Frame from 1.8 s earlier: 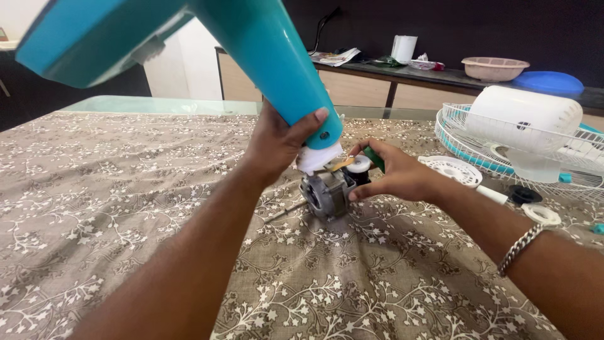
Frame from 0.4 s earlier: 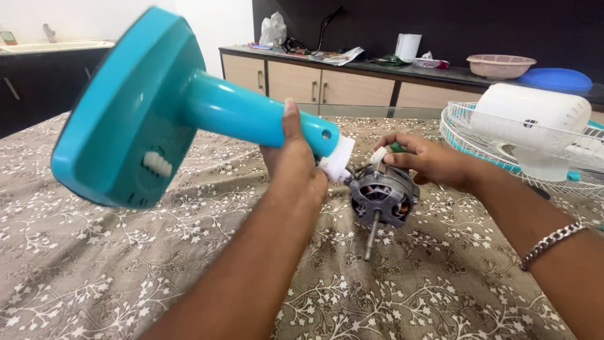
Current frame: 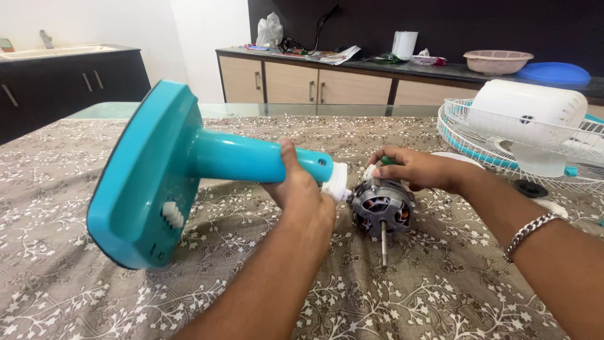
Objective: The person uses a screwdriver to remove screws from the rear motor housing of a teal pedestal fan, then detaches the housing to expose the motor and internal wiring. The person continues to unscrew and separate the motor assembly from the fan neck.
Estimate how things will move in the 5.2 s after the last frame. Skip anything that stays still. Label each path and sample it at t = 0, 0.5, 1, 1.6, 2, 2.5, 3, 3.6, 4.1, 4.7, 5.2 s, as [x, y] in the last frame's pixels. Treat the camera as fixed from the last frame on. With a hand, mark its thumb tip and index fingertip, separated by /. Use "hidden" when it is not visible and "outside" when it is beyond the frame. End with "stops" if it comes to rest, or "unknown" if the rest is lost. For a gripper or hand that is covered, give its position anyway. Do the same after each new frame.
green screwdriver: [386, 161] [394, 122] [363, 122] [360, 127] [357, 138] [353, 132] [342, 138] [349, 132] [338, 152] [349, 129] [334, 153]
left hand: [286, 141]/[263, 159] [279, 142]/[282, 151] [279, 148]/[279, 152] [283, 149]/[290, 144] [261, 143]/[280, 145] [262, 142]/[285, 144] [296, 154]/[291, 153] [299, 156]/[297, 153] stops
right hand: [371, 171]/[371, 167] [382, 120]/[376, 129] [359, 108]/[347, 123] [374, 104]/[359, 115] [359, 129]/[349, 129] [343, 138]/[351, 109] [336, 138]/[337, 110] [355, 116]/[353, 114] [377, 83]/[380, 127] [370, 94]/[351, 102] [379, 79]/[371, 130]

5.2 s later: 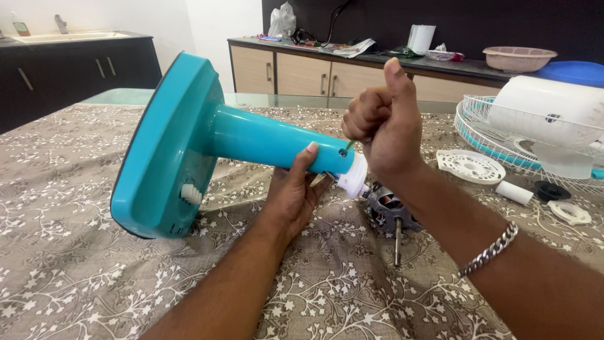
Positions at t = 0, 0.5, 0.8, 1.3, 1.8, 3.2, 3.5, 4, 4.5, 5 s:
green screwdriver: [351, 144] [357, 117] [361, 126] [354, 134] [356, 122] [350, 125] [355, 120] [349, 124] stops
left hand: [314, 146]/[312, 143] [311, 145]/[306, 142] [308, 145]/[305, 142] [306, 143]/[311, 144] [307, 127]/[307, 131] [320, 146]/[324, 151] [321, 148]/[319, 157] [317, 152]/[317, 175] [320, 152]/[325, 173] [323, 151]/[324, 161]
right hand: [404, 66]/[391, 121] [346, 122]/[346, 91] [351, 129]/[353, 102] [354, 141]/[351, 123] [348, 128]/[352, 106] [350, 121]/[353, 88] [345, 124]/[350, 94] [344, 120]/[343, 95] [353, 119]/[349, 93] [346, 120]/[346, 100]

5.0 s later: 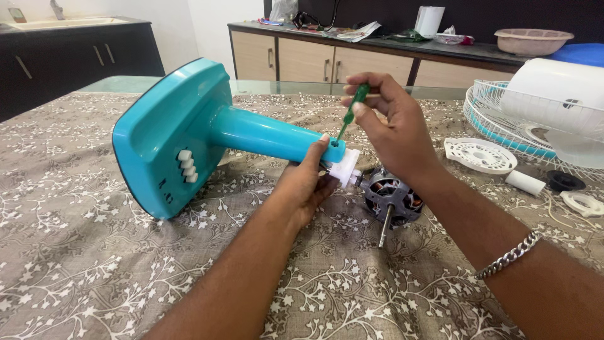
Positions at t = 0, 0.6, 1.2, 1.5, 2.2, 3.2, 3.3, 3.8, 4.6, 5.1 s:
green screwdriver: [352, 110] [354, 110] [356, 108] [355, 107] [352, 110] [359, 109] [356, 111] [366, 97] [368, 95] [362, 121]
left hand: [324, 140]/[326, 151] [324, 140]/[321, 145] [324, 137]/[322, 138] [321, 138]/[320, 137] [318, 137]/[321, 138] [318, 136]/[321, 138] [318, 137]/[320, 138] [316, 136]/[330, 141] [318, 138]/[326, 142] [319, 140]/[322, 142]
right hand: [348, 106]/[349, 84] [354, 102]/[354, 76] [358, 106]/[356, 81] [355, 108]/[354, 85] [349, 108]/[351, 85] [353, 104]/[354, 71] [351, 109]/[351, 80] [372, 90]/[372, 66] [359, 96]/[353, 105] [341, 131]/[343, 128]

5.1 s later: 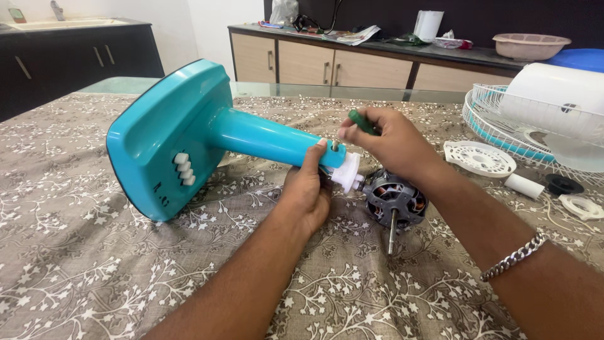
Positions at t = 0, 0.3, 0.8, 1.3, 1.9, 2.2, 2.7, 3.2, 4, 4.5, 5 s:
green screwdriver: [363, 124] [355, 140] [362, 118] [366, 117] [378, 113] [373, 115] [368, 122] [365, 126] [371, 121] [369, 120] [359, 128]
small metal bolt: [335, 144] [336, 145] [344, 128] [341, 119] [342, 119] [341, 124] [337, 131] [341, 130] [338, 132] stops
left hand: [321, 142]/[324, 144] [323, 140]/[333, 140] [329, 148]/[328, 157] [301, 162]/[313, 146] [332, 120]/[335, 89] [335, 128]/[336, 95] [337, 133]/[339, 101] [335, 125]/[328, 96] [329, 127]/[318, 99] [332, 127]/[333, 119] [329, 119]/[323, 102]
right hand: [342, 133]/[345, 131] [332, 161]/[334, 144] [349, 122]/[350, 122] [354, 123]/[349, 118] [357, 120]/[354, 119] [353, 125]/[350, 125] [350, 131]/[349, 130] [346, 131]/[342, 138] [351, 129]/[347, 134] [346, 131]/[343, 134] [343, 132]/[344, 146]

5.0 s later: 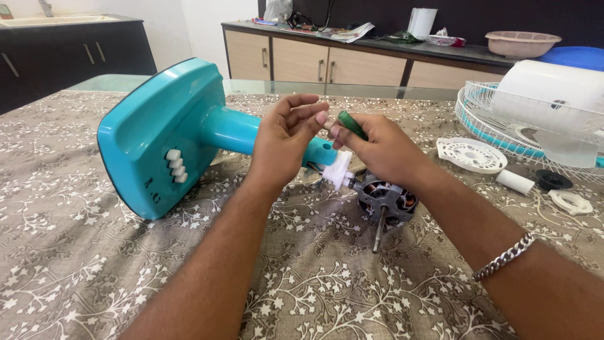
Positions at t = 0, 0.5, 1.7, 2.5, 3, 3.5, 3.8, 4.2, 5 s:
green screwdriver: [353, 126] [367, 112] [361, 112] [363, 119] [359, 122] [362, 119] [370, 112] [374, 108] [369, 112]
small metal bolt: [328, 127] [339, 113] [338, 126] [333, 118] [332, 125] [339, 119] stops
left hand: [322, 117]/[316, 99] [322, 130]/[314, 99] [326, 126]/[302, 103] [319, 125]/[297, 96] [322, 122]/[323, 116] [326, 122]/[324, 118] stops
right hand: [337, 130]/[338, 144] [347, 120]/[343, 134] [345, 122]/[339, 128] [342, 124]/[337, 133] [342, 130]/[340, 138] [334, 136]/[343, 107] [337, 133]/[346, 102] [339, 125]/[349, 98] [340, 136]/[345, 103]

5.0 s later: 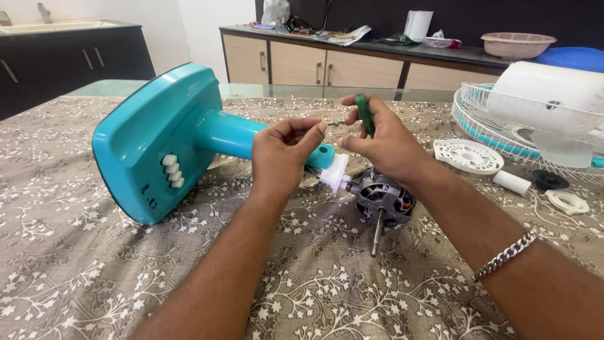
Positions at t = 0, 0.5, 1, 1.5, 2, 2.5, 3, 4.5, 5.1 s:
teal fan stand with base: [189, 138] [189, 138] [189, 138] [189, 138] [189, 138] [189, 138] [189, 138] [196, 137] [186, 121]
green screwdriver: [365, 114] [368, 110] [364, 113] [363, 121] [364, 124] [367, 129] [476, 139] [430, 151] [401, 161]
left hand: [323, 126]/[320, 125] [323, 127]/[320, 124] [324, 126]/[322, 122] [326, 129]/[324, 122] [328, 133]/[321, 134] [326, 122]/[330, 154] [270, 109]/[282, 138] [295, 135]/[305, 156] [286, 133]/[293, 147]
right hand: [337, 138]/[342, 106] [337, 129]/[342, 104] [339, 128]/[337, 111] [341, 131]/[333, 126] [340, 133]/[331, 131] [341, 140]/[339, 130] [451, 151]/[463, 145] [400, 156]/[410, 161] [376, 164]/[379, 163]

